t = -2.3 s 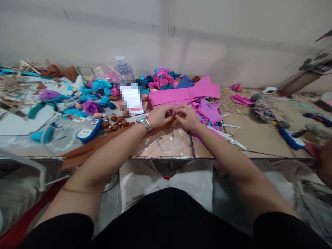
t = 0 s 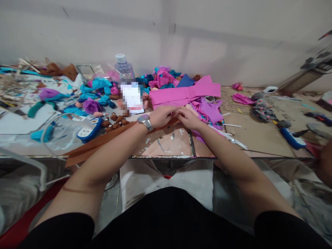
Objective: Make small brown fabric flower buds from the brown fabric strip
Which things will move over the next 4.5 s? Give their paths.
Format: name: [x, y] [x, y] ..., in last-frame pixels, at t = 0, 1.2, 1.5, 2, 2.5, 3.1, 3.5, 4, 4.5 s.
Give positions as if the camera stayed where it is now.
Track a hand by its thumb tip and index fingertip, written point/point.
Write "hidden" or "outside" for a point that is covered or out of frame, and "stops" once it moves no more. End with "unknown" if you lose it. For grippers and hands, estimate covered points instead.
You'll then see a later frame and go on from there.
left hand: [171, 116]/[173, 118] [174, 116]/[173, 114] [174, 117]/[173, 114] [174, 116]/[174, 111] [174, 116]/[169, 119] [172, 118]/[168, 121] [169, 118]/[173, 120] [174, 118]/[170, 121] [172, 114]/[168, 118]

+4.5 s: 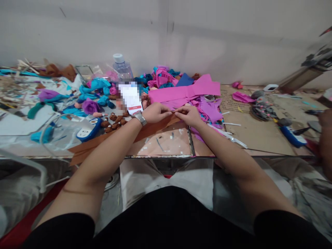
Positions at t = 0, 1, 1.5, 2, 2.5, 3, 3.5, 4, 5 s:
left hand: [171, 113]/[167, 118] [172, 113]/[171, 115] [163, 103]/[163, 105] [170, 111]/[169, 111] [171, 111]/[171, 110] [158, 100]/[159, 102] [168, 110]/[168, 111] [170, 112]/[168, 111] [173, 115]/[169, 119]

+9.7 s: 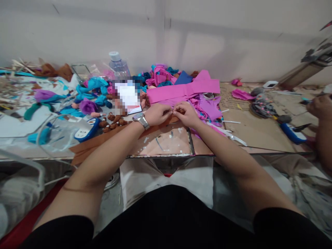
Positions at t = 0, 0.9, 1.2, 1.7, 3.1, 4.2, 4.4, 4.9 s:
left hand: [172, 113]/[169, 116] [172, 114]/[171, 116] [171, 114]/[170, 116] [171, 115]/[171, 116] [165, 115]/[166, 115] [169, 116]/[168, 117] [170, 115]/[168, 116] [171, 114]/[169, 116]

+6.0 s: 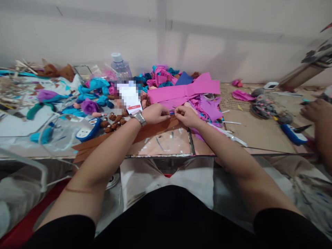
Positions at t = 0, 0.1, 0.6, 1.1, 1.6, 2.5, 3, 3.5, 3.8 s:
brown fabric strip: [144, 132] [144, 132] [144, 133] [143, 133] [143, 132] [143, 125] [145, 129] stops
left hand: [169, 117]/[167, 119] [169, 117]/[167, 118] [169, 120]/[167, 121] [165, 121]/[167, 122] [168, 119]/[167, 122] [159, 113]/[163, 115] [171, 118]/[170, 118] [173, 114]/[170, 118] [173, 118]/[170, 119]
right hand: [176, 116]/[176, 116] [176, 115]/[175, 116] [173, 118]/[170, 118] [172, 118]/[168, 117] [173, 118]/[169, 118] [177, 112]/[172, 110] [174, 115]/[170, 114] stops

